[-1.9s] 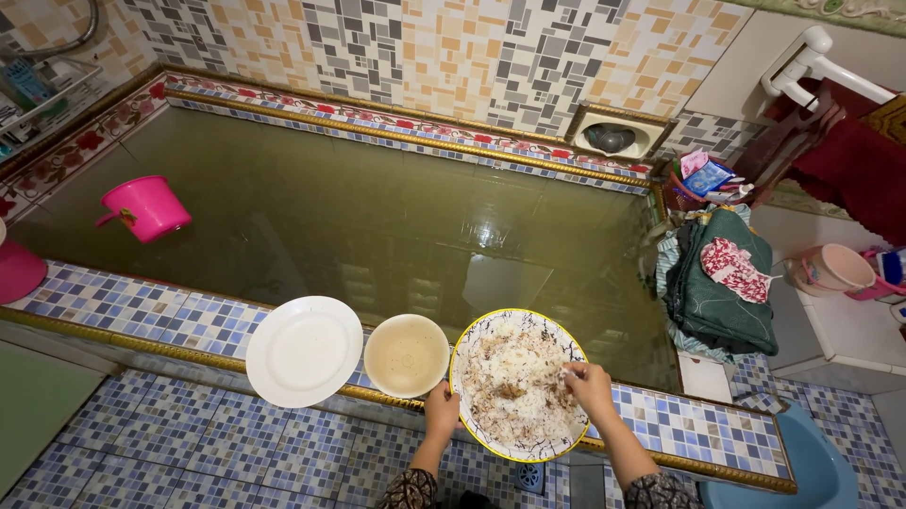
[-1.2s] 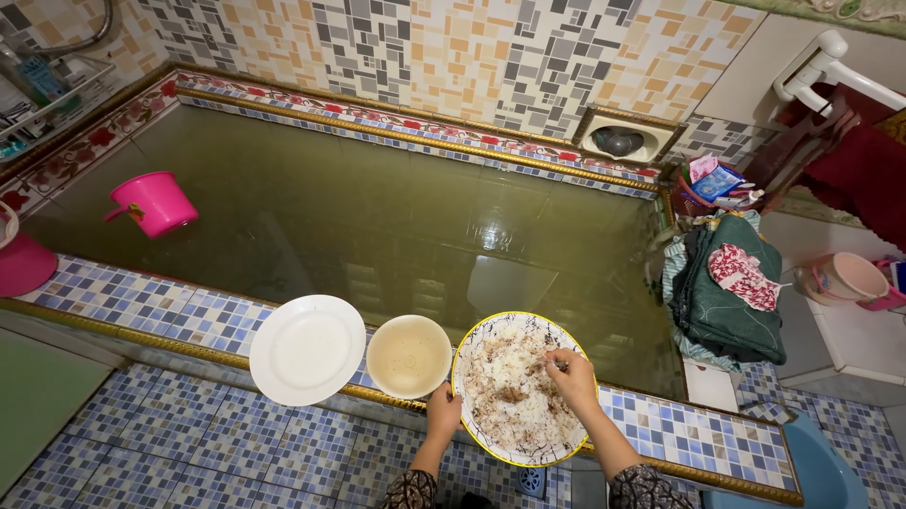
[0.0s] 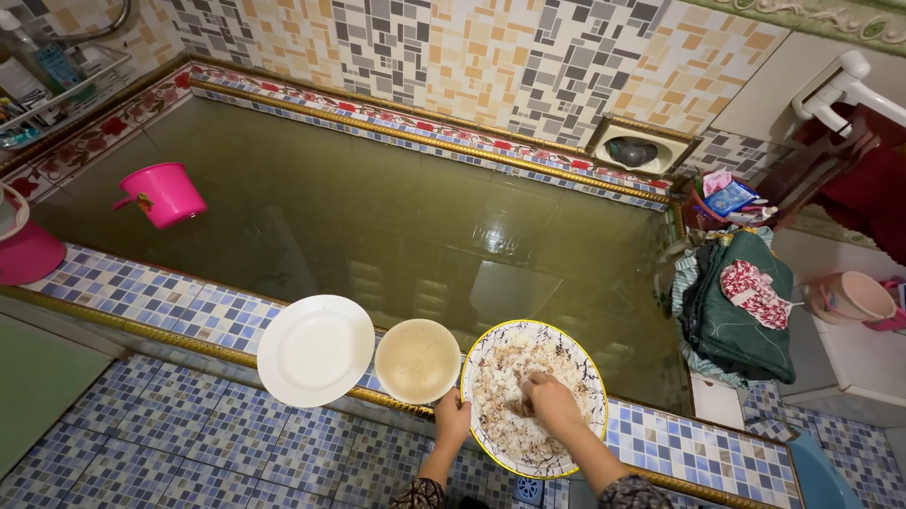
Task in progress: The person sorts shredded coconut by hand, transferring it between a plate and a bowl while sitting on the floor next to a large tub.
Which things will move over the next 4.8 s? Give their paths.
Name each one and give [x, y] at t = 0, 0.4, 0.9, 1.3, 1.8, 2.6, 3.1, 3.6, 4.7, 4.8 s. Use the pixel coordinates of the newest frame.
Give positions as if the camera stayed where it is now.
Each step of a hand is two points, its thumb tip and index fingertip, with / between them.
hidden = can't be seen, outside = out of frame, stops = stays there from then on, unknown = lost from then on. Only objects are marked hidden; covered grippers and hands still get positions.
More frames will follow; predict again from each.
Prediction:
right hand: [534, 399]/[527, 389] [536, 380]/[542, 367] [522, 358]/[527, 345] [504, 362]/[506, 360] [555, 394]/[538, 375] [564, 399]/[550, 399] [543, 400]/[538, 384] [546, 389]/[537, 374] [518, 421]/[516, 397] [514, 413]/[516, 399]

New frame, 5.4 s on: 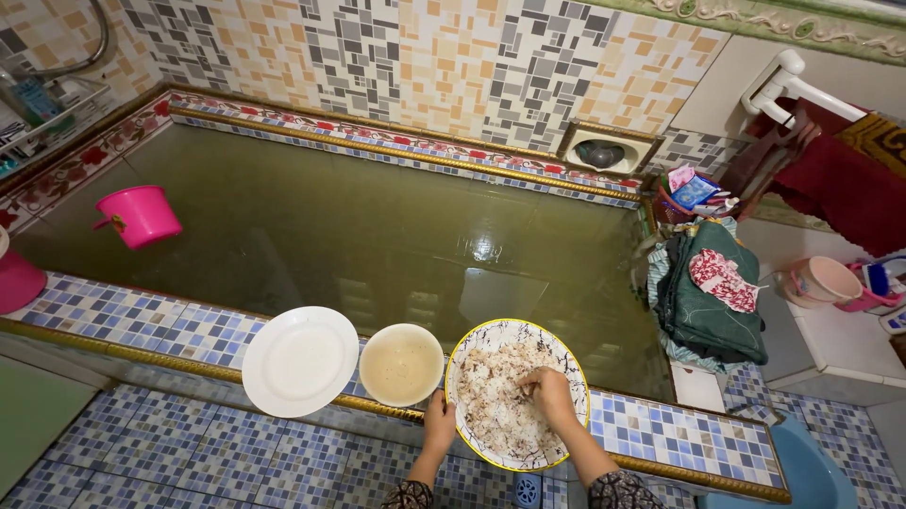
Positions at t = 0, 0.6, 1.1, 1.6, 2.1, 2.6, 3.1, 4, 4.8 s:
right hand: [539, 389]/[520, 381] [524, 382]/[525, 364] [529, 375]/[520, 370] [540, 379]/[526, 366] [546, 369]/[538, 361] [526, 390]/[528, 381] [553, 380]/[544, 371] [564, 395]/[551, 375] [554, 396]/[551, 391]

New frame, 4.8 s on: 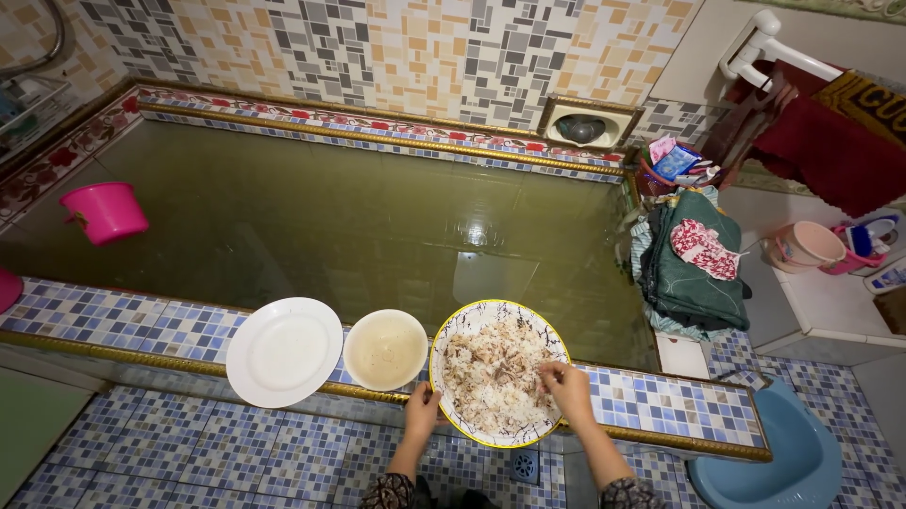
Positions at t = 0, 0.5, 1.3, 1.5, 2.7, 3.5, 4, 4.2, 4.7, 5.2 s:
yellow-rimmed patterned bowl: [500, 373] [501, 374] [500, 374] [501, 374] [506, 377] [533, 375] stops
white and brown shredded food: [497, 379] [500, 379] [497, 378] [498, 378] [504, 381] [530, 377] stops
left hand: [440, 391]/[441, 391] [440, 393]/[442, 394] [442, 391]/[442, 393] [442, 391]/[443, 393] [444, 389]/[444, 381] [474, 395]/[474, 387] [471, 391]/[470, 389] [472, 389]/[470, 383] [473, 385]/[468, 384] [473, 381]/[471, 380]
right hand: [543, 374]/[540, 369] [546, 374]/[552, 355] [532, 362]/[532, 357] [538, 364]/[536, 361] [548, 373]/[541, 368] [579, 381]/[574, 369] [577, 388]/[571, 383] [634, 370]/[630, 363] [707, 339]/[706, 330] [568, 374]/[567, 355]

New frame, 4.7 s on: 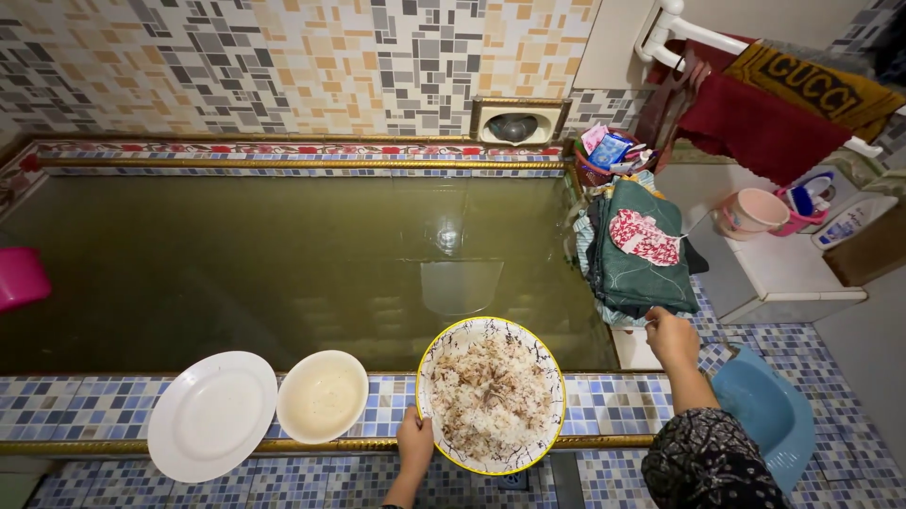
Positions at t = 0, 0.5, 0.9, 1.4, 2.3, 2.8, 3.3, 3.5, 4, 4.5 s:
right hand: [650, 326]/[649, 317] [519, 388]/[516, 368] [504, 379]/[502, 372] [500, 376]/[493, 376] [524, 375]/[515, 370] [481, 396]/[493, 380] [501, 373]/[504, 371] [504, 370]/[503, 369] [498, 370]/[502, 371] [494, 373]/[501, 372]

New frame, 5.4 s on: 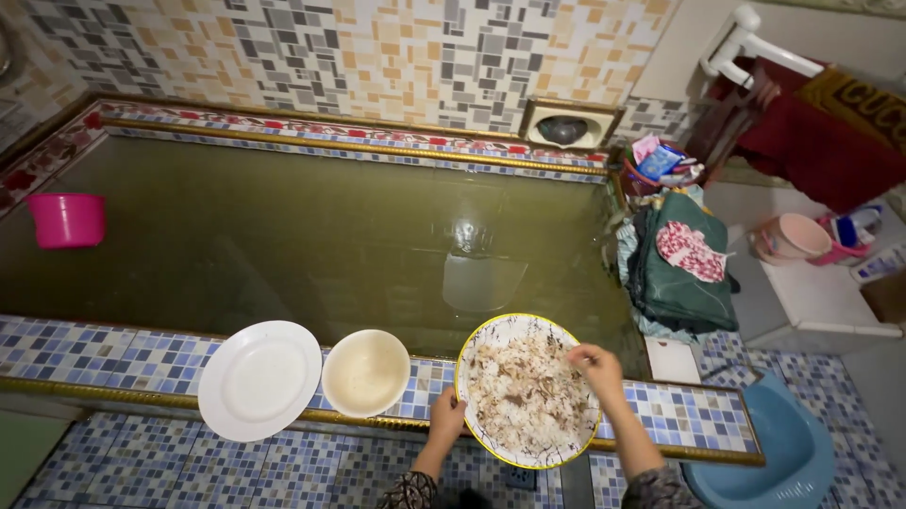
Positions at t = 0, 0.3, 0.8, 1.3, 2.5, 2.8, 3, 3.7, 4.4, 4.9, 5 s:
yellow-rimmed patterned bowl: [528, 392] [537, 396] [550, 404] [557, 402] [557, 397] [557, 400] [557, 400] [556, 397] [564, 396] stops
white and brown shredded food: [528, 394] [536, 400] [547, 406] [554, 404] [555, 399] stops
left hand: [465, 401]/[466, 395] [473, 399]/[473, 392] [486, 395]/[484, 390] [493, 390]/[490, 389] [493, 396]/[491, 399] [492, 397]/[491, 399] [492, 397]/[490, 400] [492, 396]/[488, 394] [575, 397]/[570, 393] [567, 391]/[568, 391] [566, 388]/[568, 391]
right hand: [568, 356]/[567, 354] [652, 352]/[651, 352] [683, 353]/[684, 354] [685, 369]/[684, 335] [603, 390]/[600, 390] [622, 384]/[617, 386] [618, 383]/[614, 385] [613, 377]/[610, 382] [589, 372]/[584, 375] [618, 364]/[613, 365] [629, 360]/[623, 361]

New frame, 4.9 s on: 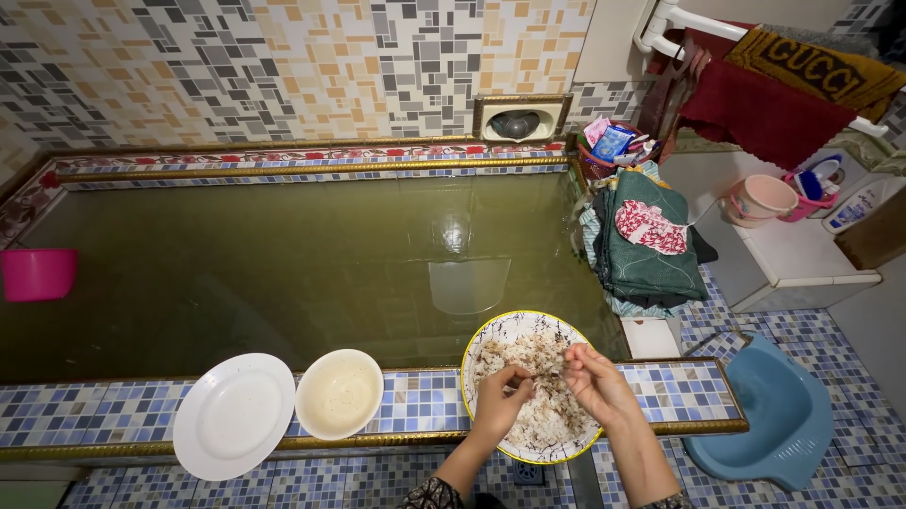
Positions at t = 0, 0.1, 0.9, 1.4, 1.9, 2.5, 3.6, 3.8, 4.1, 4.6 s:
yellow-rimmed patterned bowl: [534, 387] [534, 387] [534, 387] [534, 392] [526, 392] [506, 395] [497, 403] stops
white and brown shredded food: [532, 390] [532, 390] [532, 390] [533, 393] [521, 395] [499, 401] [482, 412] [475, 410] [481, 406] [471, 412]
left hand: [530, 383]/[532, 383] [529, 380]/[532, 383] [514, 388]/[511, 374] [472, 401]/[462, 386] [462, 405]/[459, 397] [442, 413]/[441, 405] [434, 415]/[432, 410] stops
right hand: [581, 348]/[576, 350] [590, 343]/[584, 345] [663, 346]/[659, 325] [561, 350]/[572, 343] [517, 371]/[511, 361] [510, 392]/[506, 373] [500, 373]/[501, 379] [496, 376]/[493, 371] [477, 410]/[473, 397] [506, 379]/[503, 374]

